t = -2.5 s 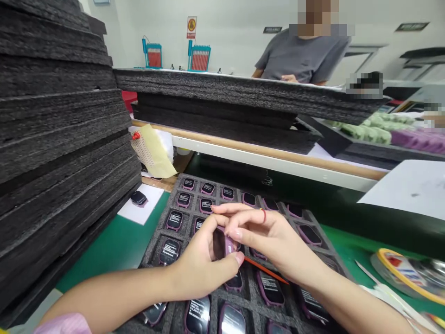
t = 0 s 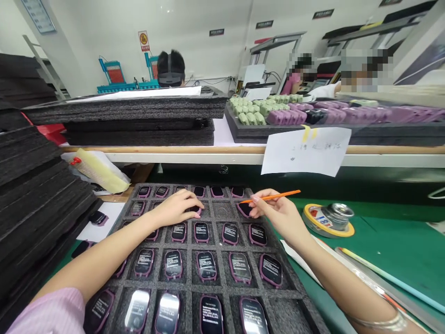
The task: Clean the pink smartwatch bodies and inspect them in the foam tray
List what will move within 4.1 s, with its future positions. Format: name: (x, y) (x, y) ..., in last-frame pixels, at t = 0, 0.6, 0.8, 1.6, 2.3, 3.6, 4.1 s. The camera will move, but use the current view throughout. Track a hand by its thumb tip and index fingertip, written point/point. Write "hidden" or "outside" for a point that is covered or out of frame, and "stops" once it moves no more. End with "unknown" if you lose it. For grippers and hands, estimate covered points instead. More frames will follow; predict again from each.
orange stick tool: (270, 197) (242, 204) (235, 212) (230, 226) (266, 208) (259, 221) (300, 213)
left hand: (200, 216)/(202, 208) (206, 217)/(206, 204) (213, 247)/(210, 236) (203, 243)/(203, 217) (225, 244)/(224, 224) (234, 247)/(226, 222) (253, 248)/(246, 225)
right hand: (251, 195)/(253, 199) (226, 202)/(224, 205) (220, 211)/(221, 215) (212, 224)/(217, 228) (246, 206)/(242, 208) (243, 219)/(240, 226) (278, 207)/(268, 208)

